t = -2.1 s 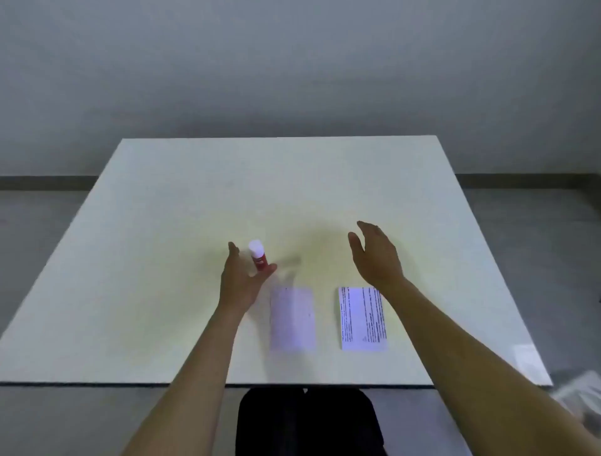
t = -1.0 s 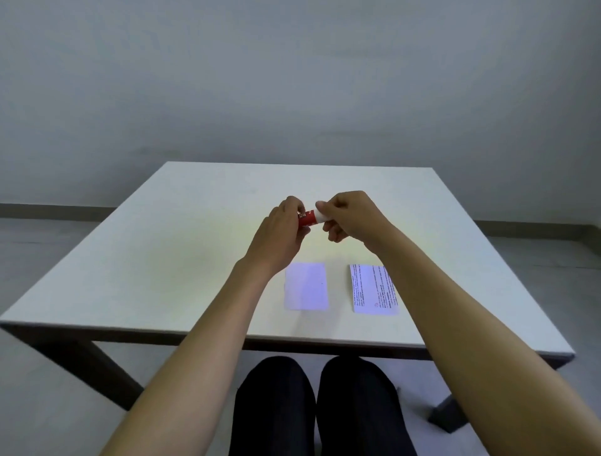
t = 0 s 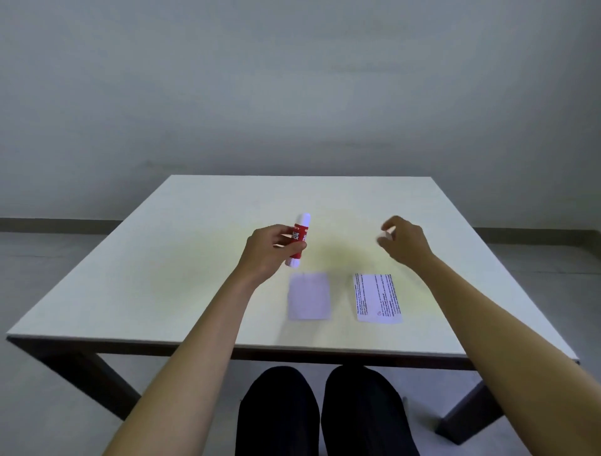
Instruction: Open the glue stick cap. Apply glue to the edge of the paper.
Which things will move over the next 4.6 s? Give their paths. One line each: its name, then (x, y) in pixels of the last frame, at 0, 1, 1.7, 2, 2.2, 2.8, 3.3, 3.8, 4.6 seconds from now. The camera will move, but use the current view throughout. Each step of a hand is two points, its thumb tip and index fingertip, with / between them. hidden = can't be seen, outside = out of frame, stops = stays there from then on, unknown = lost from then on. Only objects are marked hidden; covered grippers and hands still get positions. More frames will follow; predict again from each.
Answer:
red glue stick: (299, 241) (318, 229) (330, 230) (327, 234) (325, 237) (342, 265) (307, 290) (307, 278) (321, 295)
white glue stick cap: (388, 234) (387, 249) stops
left hand: (303, 243)/(302, 238) (322, 227)/(320, 224) (334, 228)/(332, 229) (330, 232)/(329, 232) (328, 235)/(328, 233) (299, 308)/(296, 268) (302, 312)/(299, 268) (303, 312)/(292, 255) (302, 315)/(299, 270)
right hand: (383, 237)/(383, 234) (335, 226)/(331, 254) (350, 223)/(339, 254) (346, 227)/(337, 256) (353, 226)/(334, 261) (344, 261)/(344, 260) (305, 291)/(302, 292) (304, 282)/(299, 279) (318, 300)/(313, 295)

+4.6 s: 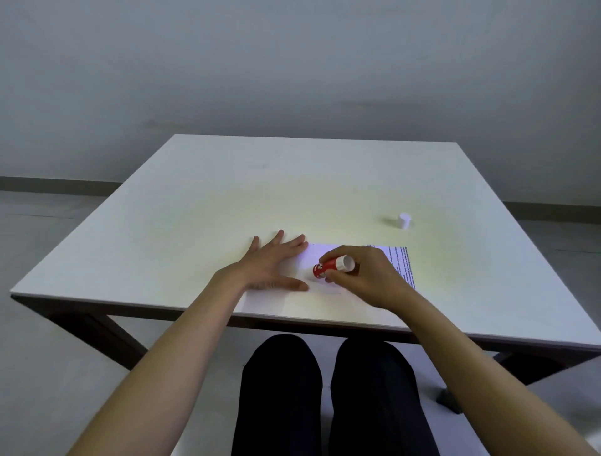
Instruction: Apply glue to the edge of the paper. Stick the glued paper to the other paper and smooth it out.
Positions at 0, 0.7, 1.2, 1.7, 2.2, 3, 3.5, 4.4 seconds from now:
red glue stick: (330, 267) (358, 275) (345, 246) (358, 240) (339, 224) (286, 203) (286, 210) (287, 209)
blank white paper: (318, 265) (318, 265) (318, 265) (318, 265) (318, 265) (318, 264) (307, 277) (381, 224)
left hand: (308, 286)/(307, 240) (308, 287)/(306, 240) (308, 285)/(305, 237) (309, 285)/(306, 236) (338, 227)/(339, 218) (284, 197)/(283, 205) (286, 208)/(285, 207) (361, 233)/(360, 242)
right hand: (326, 272)/(321, 266) (359, 277)/(350, 277) (344, 247)/(340, 244) (354, 240)/(352, 235) (342, 229)/(337, 232) (287, 311)/(302, 284) (296, 307)/(298, 303) (423, 234)/(416, 236)

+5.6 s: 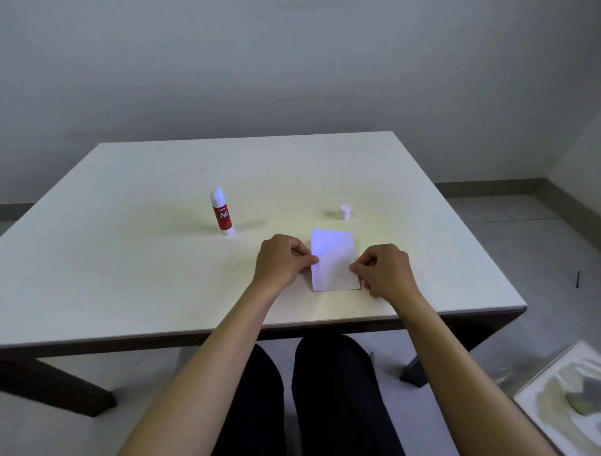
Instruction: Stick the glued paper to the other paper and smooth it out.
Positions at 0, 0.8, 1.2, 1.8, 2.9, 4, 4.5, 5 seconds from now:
blank white paper: (334, 260) (333, 265) (332, 265) (309, 263) stops
left hand: (314, 260)/(310, 262) (324, 278)/(315, 238) (323, 276)/(320, 241) (299, 273)/(297, 238) (311, 277)/(307, 238) stops
right hand: (358, 268)/(362, 276) (357, 261)/(352, 252) (356, 265)/(352, 256) (334, 263)/(331, 267) (348, 263)/(346, 265) (309, 278)/(305, 251) (321, 257)/(320, 232) (309, 260)/(312, 232)

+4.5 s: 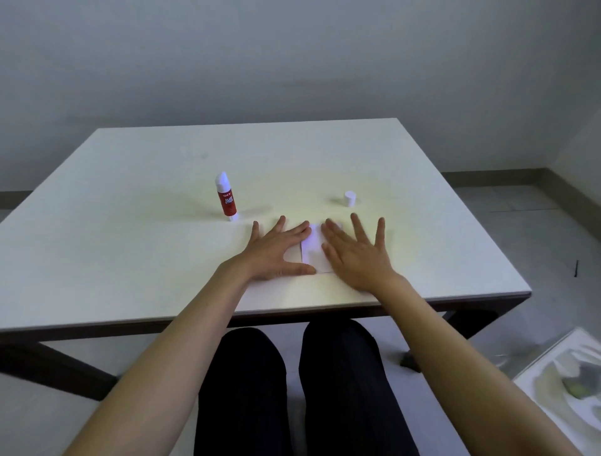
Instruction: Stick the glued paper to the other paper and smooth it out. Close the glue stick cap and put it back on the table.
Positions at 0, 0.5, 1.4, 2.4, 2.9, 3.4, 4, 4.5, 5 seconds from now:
red glue stick: (226, 199) (226, 199) (226, 199) (226, 199) (297, 204) (320, 204) (322, 206) (317, 203) (279, 208)
left hand: (316, 268)/(312, 225) (317, 266)/(311, 223) (317, 269)/(310, 225) (227, 198)/(197, 186) (293, 194)/(298, 192) (317, 198)/(319, 191) (319, 198)/(321, 193) (325, 199)/(321, 203) (287, 214)/(283, 196)
right hand: (326, 244)/(326, 218) (314, 246)/(317, 218) (309, 275)/(301, 242) (348, 226)/(343, 207) (331, 205)/(306, 227) (323, 228)/(336, 215) (343, 205)/(317, 232) (322, 225)/(335, 222) (350, 203)/(345, 194)

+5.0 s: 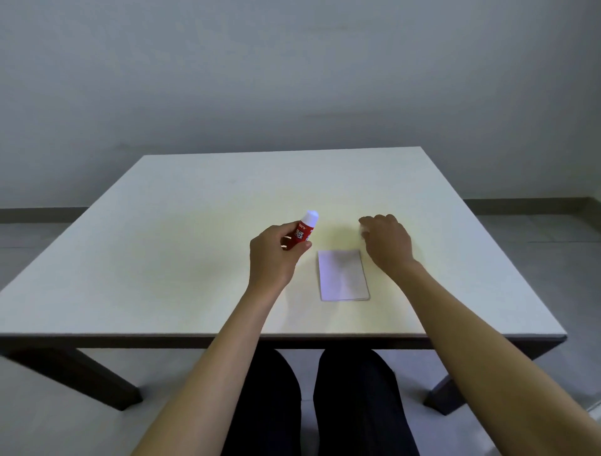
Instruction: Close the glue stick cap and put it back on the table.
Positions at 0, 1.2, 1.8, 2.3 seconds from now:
red glue stick: (299, 234) (309, 248) (290, 223) (294, 232)
white glue stick cap: hidden (328, 242) (288, 206) (294, 212)
left hand: (306, 240)/(303, 223) (314, 251)/(314, 237) (302, 228)/(289, 226) (307, 242)/(292, 230)
right hand: (369, 230)/(365, 221) (325, 226)/(345, 248) (348, 251)/(352, 265) (354, 263)/(352, 272)

